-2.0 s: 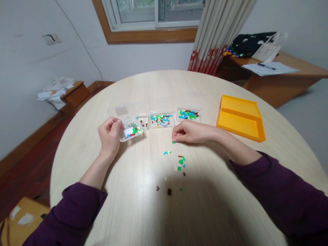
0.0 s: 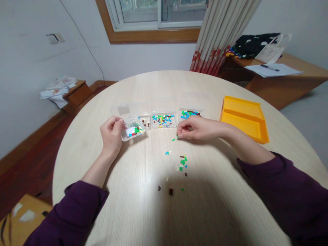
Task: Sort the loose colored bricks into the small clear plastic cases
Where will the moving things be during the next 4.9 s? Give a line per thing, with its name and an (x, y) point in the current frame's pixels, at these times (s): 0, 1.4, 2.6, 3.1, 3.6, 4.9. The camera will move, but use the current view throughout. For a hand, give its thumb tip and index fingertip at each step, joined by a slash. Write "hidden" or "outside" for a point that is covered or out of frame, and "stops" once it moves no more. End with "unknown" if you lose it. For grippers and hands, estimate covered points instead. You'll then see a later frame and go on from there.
right hand: (179, 138)/(182, 140) (190, 155)/(193, 153) (180, 140)/(173, 138) (177, 137)/(173, 141) (172, 117)/(169, 119) (165, 152)/(168, 154)

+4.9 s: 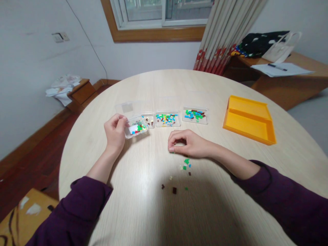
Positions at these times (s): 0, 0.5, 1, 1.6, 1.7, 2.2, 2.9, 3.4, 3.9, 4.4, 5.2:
clear plastic case with hinged lid: (136, 127) (138, 127) (136, 127) (136, 128) (136, 127) (138, 128) (137, 126) (138, 127) (135, 127) (139, 128) (156, 140)
long brown brick: (185, 156) (185, 156) (185, 156) (185, 156) (185, 156) (185, 156) (186, 156) (181, 122) hidden hidden hidden
bunch of green bricks: (187, 161) (187, 161) (187, 161) (188, 157) (189, 149) hidden hidden hidden hidden hidden hidden
left hand: (124, 119)/(125, 124) (127, 119)/(129, 125) (125, 119)/(126, 124) (125, 119)/(127, 124) (125, 119)/(126, 124) (126, 119)/(128, 124) (125, 119)/(126, 124) (127, 119)/(128, 125) (124, 119)/(125, 124) (127, 120)/(128, 127) (150, 129)/(150, 138)
right hand: (169, 151)/(171, 153) (171, 114)/(168, 114) (186, 165)/(182, 164) (188, 161)/(187, 159) (187, 152)/(186, 152) (206, 113)/(200, 106) (187, 157)/(180, 157) (179, 124)/(178, 124) (178, 129)/(176, 131) (184, 153)/(186, 157) (181, 138)/(176, 141)

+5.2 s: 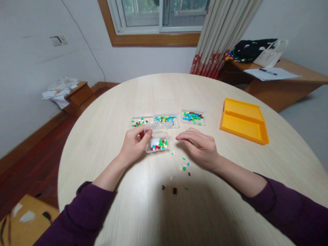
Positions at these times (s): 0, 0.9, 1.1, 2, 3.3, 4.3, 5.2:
clear plastic case with hinged lid: (156, 141) (160, 144) (153, 139) (151, 137) (156, 142) (156, 143) (165, 153)
left hand: (151, 131)/(150, 139) (153, 133)/(151, 141) (146, 128)/(146, 135) (143, 127)/(143, 135) (150, 131)/(147, 140) (150, 132)/(147, 141) (161, 140)/(159, 148)
right hand: (180, 139)/(175, 142) (177, 142)/(170, 141) (179, 143)/(176, 146) (172, 154)/(172, 157) (182, 147)/(177, 151) (182, 166)/(178, 172) (177, 153)/(175, 157)

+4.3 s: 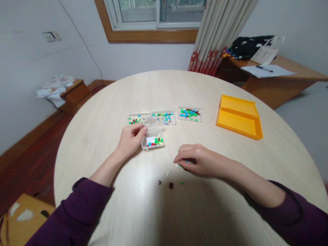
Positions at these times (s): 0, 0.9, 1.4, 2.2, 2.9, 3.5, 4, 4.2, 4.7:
clear plastic case with hinged lid: (153, 139) (162, 150) (161, 150) (160, 149) (159, 146) (159, 145) (158, 144) (158, 144) (154, 138)
tiny light blue brick: (185, 160) (185, 160) (185, 160) (185, 160) (185, 160) (188, 164) (190, 166) (189, 168) (188, 166)
left hand: (147, 129)/(144, 137) (157, 137)/(155, 144) (157, 137)/(154, 144) (155, 135)/(153, 143) (154, 134)/(152, 142) (153, 132)/(151, 141) (153, 132)/(151, 140) (153, 132)/(151, 140) (146, 127)/(146, 136)
right hand: (178, 161)/(175, 167) (172, 149)/(171, 152) (173, 151)/(165, 151) (178, 177)/(181, 182) (186, 146)/(181, 151) (187, 162)/(185, 168) (190, 166)/(185, 174) (189, 168)/(185, 177) (186, 166)/(187, 175)

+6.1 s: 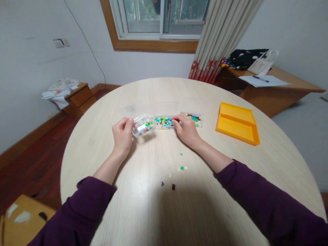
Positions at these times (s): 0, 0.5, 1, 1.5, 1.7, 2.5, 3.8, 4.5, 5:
clear plastic case with hinged lid: (143, 126) (144, 126) (144, 127) (146, 128) (146, 129) (146, 130) (145, 128) (147, 130) (154, 138)
green square brick: (182, 168) (182, 168) (182, 168) (182, 168) (182, 168) (182, 168) (183, 166) (184, 158) (187, 150)
left hand: (132, 120)/(134, 127) (133, 120)/(134, 127) (133, 121)/(135, 127) (137, 121)/(138, 129) (137, 121)/(137, 129) (137, 121)/(138, 129) (136, 121)/(136, 129) (138, 121)/(139, 129) (148, 127)/(147, 135)
right hand: (173, 121)/(171, 123) (172, 120)/(168, 123) (172, 120)/(167, 121) (179, 158)/(175, 153) (179, 154)/(179, 155) (175, 119)/(171, 117) (185, 165)/(182, 168) (187, 157)/(184, 159) (190, 150)/(187, 152)

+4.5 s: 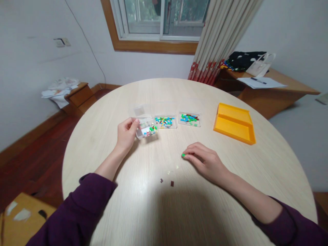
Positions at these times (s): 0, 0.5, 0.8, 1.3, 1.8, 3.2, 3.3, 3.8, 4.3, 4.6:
clear plastic case with hinged lid: (147, 128) (154, 137) (160, 143) (154, 137) (151, 133) (132, 121) stops
dark brown square brick: (172, 183) (172, 183) (172, 183) (172, 183) (172, 183) (172, 183) (172, 183) (172, 183) (173, 183) (180, 137)
green square brick: (183, 156) (186, 148) (167, 142) hidden hidden hidden hidden hidden hidden hidden
left hand: (138, 120)/(139, 128) (148, 126)/(147, 134) (155, 132)/(154, 139) (148, 126)/(146, 135) (144, 124)/(143, 132) (121, 115)/(123, 121) stops
right hand: (185, 155)/(183, 157) (188, 149)/(185, 150) (169, 143)/(165, 143) (170, 146)/(164, 147) (178, 170)/(174, 169) (153, 126)/(148, 127) (149, 122)/(144, 121) (162, 156)/(156, 159) (171, 185)/(173, 187) (181, 140)/(181, 141)

